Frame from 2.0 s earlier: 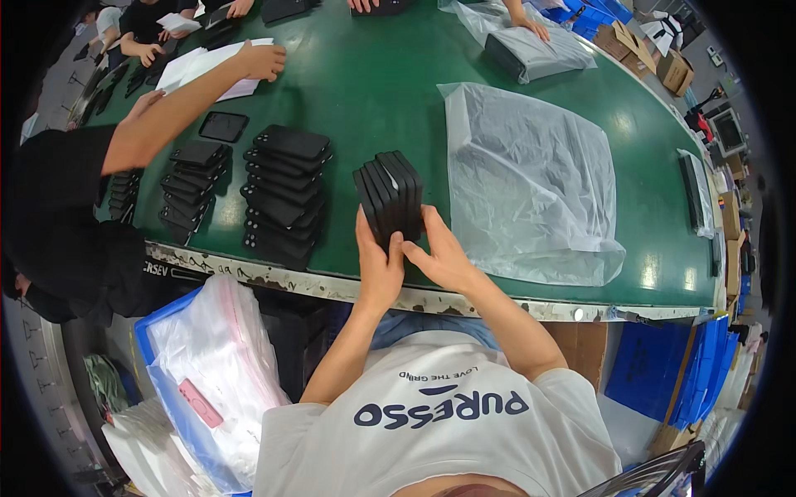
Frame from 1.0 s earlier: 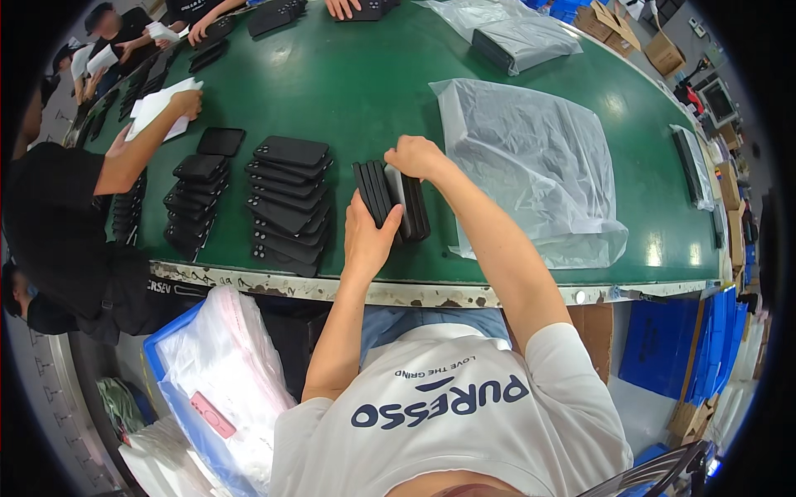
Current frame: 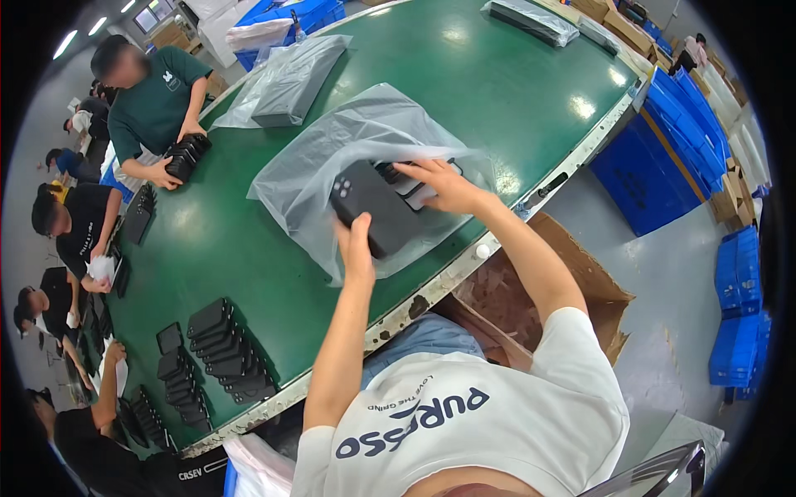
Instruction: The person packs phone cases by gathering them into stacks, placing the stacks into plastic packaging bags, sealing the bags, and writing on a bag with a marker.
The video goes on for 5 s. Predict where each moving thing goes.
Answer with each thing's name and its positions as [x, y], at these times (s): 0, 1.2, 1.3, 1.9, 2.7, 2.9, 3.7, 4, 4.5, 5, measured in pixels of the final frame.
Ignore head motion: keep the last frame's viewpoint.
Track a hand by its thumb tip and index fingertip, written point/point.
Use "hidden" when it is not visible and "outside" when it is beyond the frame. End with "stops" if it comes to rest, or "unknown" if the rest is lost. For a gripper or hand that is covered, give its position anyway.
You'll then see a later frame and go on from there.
translucent plastic bag: [363, 168] [307, 238] [313, 234] [317, 218] [325, 219] [329, 216] [327, 211] [314, 208] [313, 189] [315, 181]
left hand: [368, 214]/[354, 202] [306, 278]/[275, 240] [308, 274]/[277, 237] [304, 265]/[303, 231] [312, 249]/[334, 215] [315, 253]/[339, 218] [331, 249]/[340, 212] [334, 255]/[342, 224] [292, 301]/[289, 274] [246, 229]/[250, 236]
right hand: [424, 201]/[398, 164] [330, 224]/[309, 206] [354, 214]/[347, 186] [319, 242]/[339, 210] [403, 274]/[400, 264] [409, 281]/[408, 270] [534, 284]/[531, 278] [418, 197]/[415, 196] [405, 89]/[404, 107] [383, 120]/[387, 129]

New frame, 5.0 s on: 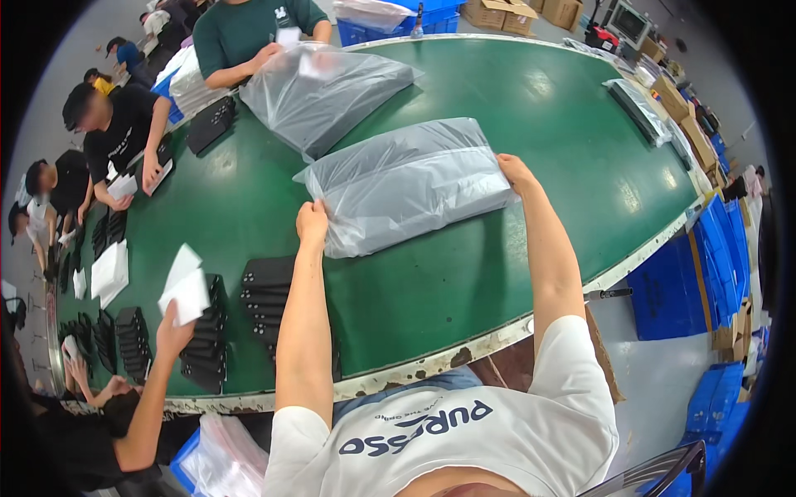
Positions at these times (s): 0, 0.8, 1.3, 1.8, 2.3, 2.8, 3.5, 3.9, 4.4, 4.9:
translucent plastic bag: [405, 184] [438, 187] stops
black marker: [616, 293] [630, 294] [442, 196] [456, 190] [526, 219] [616, 283] hidden hidden hidden hidden
stack of black phone cases: [267, 302] [267, 302] [267, 302] [267, 302] [267, 302] [267, 302] [318, 303] [314, 303] [295, 309] [311, 303]
left hand: [318, 200]/[317, 209] [379, 237]/[351, 211] [330, 367]/[333, 354] [308, 381]/[320, 375] [315, 371]/[323, 359] [331, 343]/[342, 333] [339, 302]/[337, 292] [338, 299]/[303, 289] [338, 319]/[294, 293] [335, 292]/[293, 278]
right hand: [490, 155]/[489, 164] [628, 278]/[625, 286] [426, 201]/[428, 201] [439, 192]/[440, 194] [515, 210]/[514, 212] [606, 278]/[610, 283] [320, 270]/[334, 244] [334, 282]/[356, 257] [332, 306]/[345, 266] [338, 273]/[346, 249]

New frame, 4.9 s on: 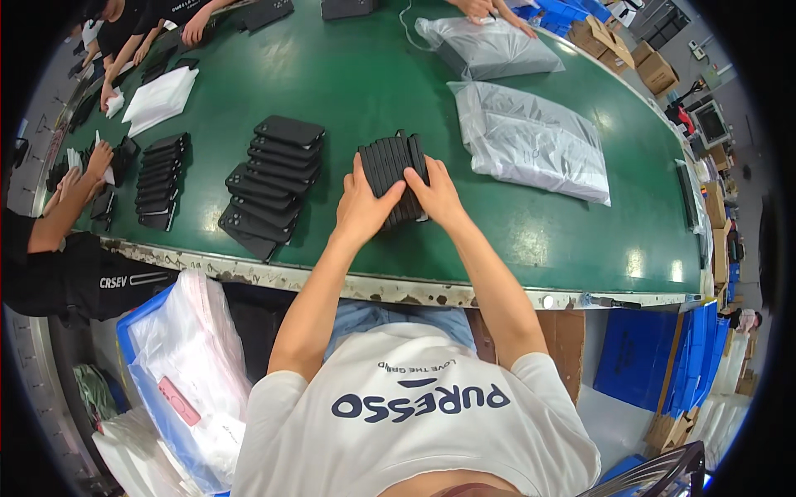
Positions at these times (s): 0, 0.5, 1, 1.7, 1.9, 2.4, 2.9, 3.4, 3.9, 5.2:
stack of black phone cases: [394, 178] [386, 176] [382, 184] [394, 186] [386, 179] [467, 140] [515, 123] [567, 150] [535, 206] [563, 252]
translucent plastic bag: hidden hidden hidden hidden hidden hidden [209, 371] [354, 213] [472, 222] [554, 217]
left hand: [402, 186]/[358, 161] [392, 210]/[349, 165] [390, 183]/[351, 182] [393, 181]/[357, 179] [401, 179]/[355, 185] [244, 273]/[237, 268] [181, 353]/[182, 354] [484, 196]/[485, 183] [499, 295]/[520, 263] [576, 205]/[572, 201]
right hand: [409, 173]/[420, 156] [411, 156]/[416, 157] [383, 199]/[417, 162] [425, 219]/[426, 177] [394, 213]/[418, 163] [476, 146]/[490, 100] [517, 117]/[529, 99] [577, 161]/[580, 120] [549, 215]/[524, 178] [538, 270]/[571, 226]

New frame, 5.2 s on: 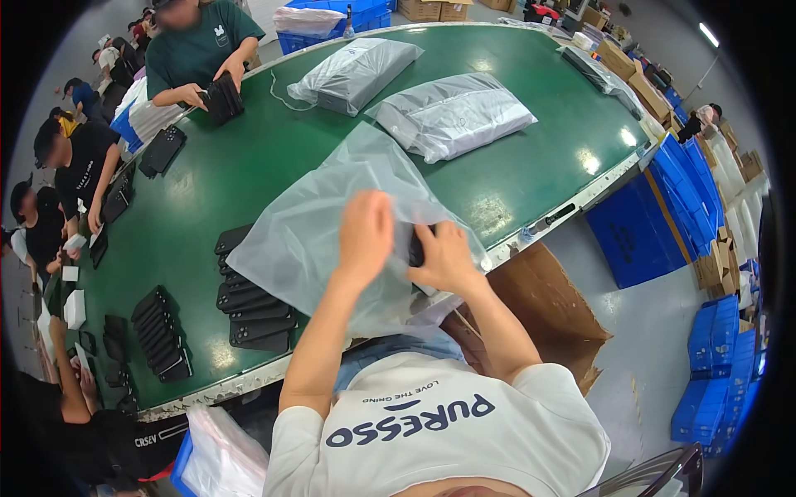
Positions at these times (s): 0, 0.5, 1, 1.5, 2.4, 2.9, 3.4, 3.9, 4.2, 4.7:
stack of black phone cases: [412, 245] [353, 202] [388, 168] [402, 180] [420, 171] stops
stack of black phone cases: [252, 292] [252, 292] [252, 292] [252, 292] [247, 270] [230, 273] [233, 285] [239, 277] [244, 279] [247, 276]
translucent plastic bag: [352, 236] [346, 226] [355, 247] [406, 237] [413, 232] stops
left hand: [382, 202]/[381, 200] [366, 330]/[368, 314] [368, 371]/[370, 362] [403, 221]/[378, 197] [265, 278]/[263, 275] [256, 300]/[221, 290] [234, 291]/[215, 289] [221, 287]/[220, 276] [235, 277]/[226, 278] [251, 273]/[235, 278]
right hand: [412, 271]/[416, 212] [343, 224]/[353, 169] [351, 193]/[365, 141] [435, 253]/[438, 238] [255, 251]/[262, 225] [258, 285]/[254, 240] [254, 278]/[257, 242] [256, 273]/[259, 239] [256, 271]/[263, 236] [279, 281]/[270, 236]

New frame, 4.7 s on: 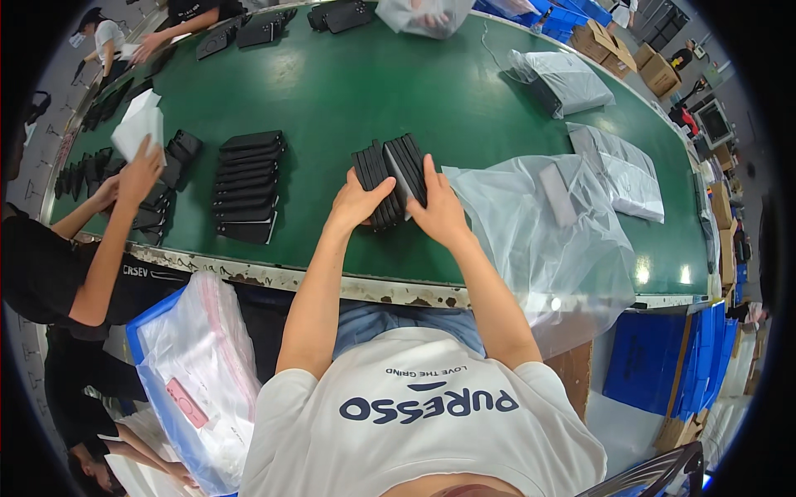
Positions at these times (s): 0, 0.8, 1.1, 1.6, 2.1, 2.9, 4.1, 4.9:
stack of black phone cases: [391, 179] [382, 176] [383, 191] [391, 175] [631, 304] [603, 256] hidden hidden
stack of black phone cases: [249, 185] [249, 185] [249, 185] [249, 185] [249, 185] [249, 185] [249, 185] [286, 185]
translucent plastic bag: [544, 248] [544, 248] [544, 248] [544, 248] [536, 228] [556, 227] [474, 206] [513, 195]
left hand: [395, 178]/[359, 172] [382, 212]/[350, 174] [382, 194]/[360, 199] [376, 181]/[395, 205] [539, 309]/[541, 294] [580, 260]/[574, 260] [452, 190]/[423, 157] [296, 222]/[301, 214]
right hand: [411, 204]/[432, 158] [393, 209]/[410, 173] [391, 184]/[413, 165] [379, 205]/[406, 149] [606, 346]/[620, 295] [577, 282]/[600, 243] [522, 225]/[549, 206] [311, 172]/[316, 136]

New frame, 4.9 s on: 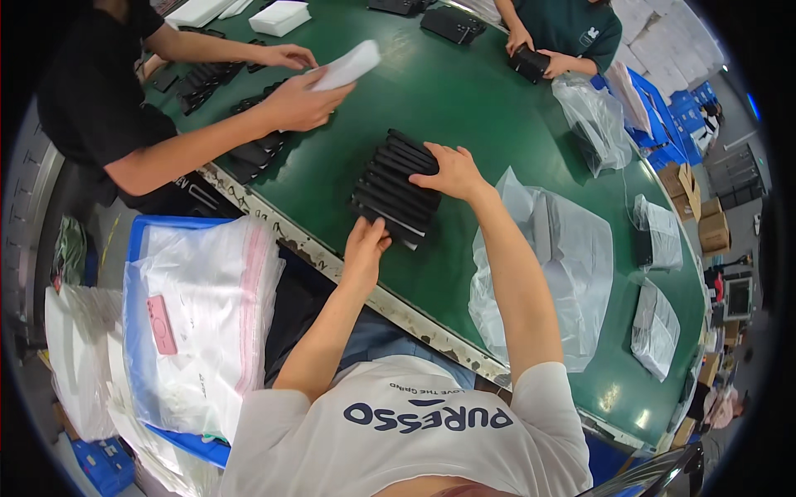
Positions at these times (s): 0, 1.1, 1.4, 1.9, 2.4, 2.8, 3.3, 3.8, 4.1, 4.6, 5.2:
stack of black phone cases: [397, 188] [416, 208] [413, 204] [422, 206] [429, 209] [444, 205] [421, 211] [528, 243] [551, 371] [548, 287] [501, 253]
translucent plastic bag: [547, 273] [547, 273] [547, 273] [547, 273] [547, 273] [547, 273] [547, 273] [547, 273] [536, 268] [547, 250] [499, 269]
left hand: [375, 220]/[379, 211] [407, 209]/[396, 209] [387, 203]/[391, 196] [411, 222]/[397, 200] [434, 211]/[399, 192] [439, 248]/[421, 188] [438, 221]/[412, 225] [509, 281]/[507, 268] [522, 339]/[525, 327] [580, 252]/[573, 257] [504, 321]/[499, 322]
right hand: [412, 180]/[429, 145] [430, 215]/[452, 207] [431, 211]/[452, 205] [423, 249]/[470, 205] [438, 244]/[477, 208] [453, 259]/[491, 231] [441, 236]/[485, 216] [567, 307]/[591, 261] [569, 407]/[584, 361] [568, 322]/[587, 283] [494, 260]/[540, 235]

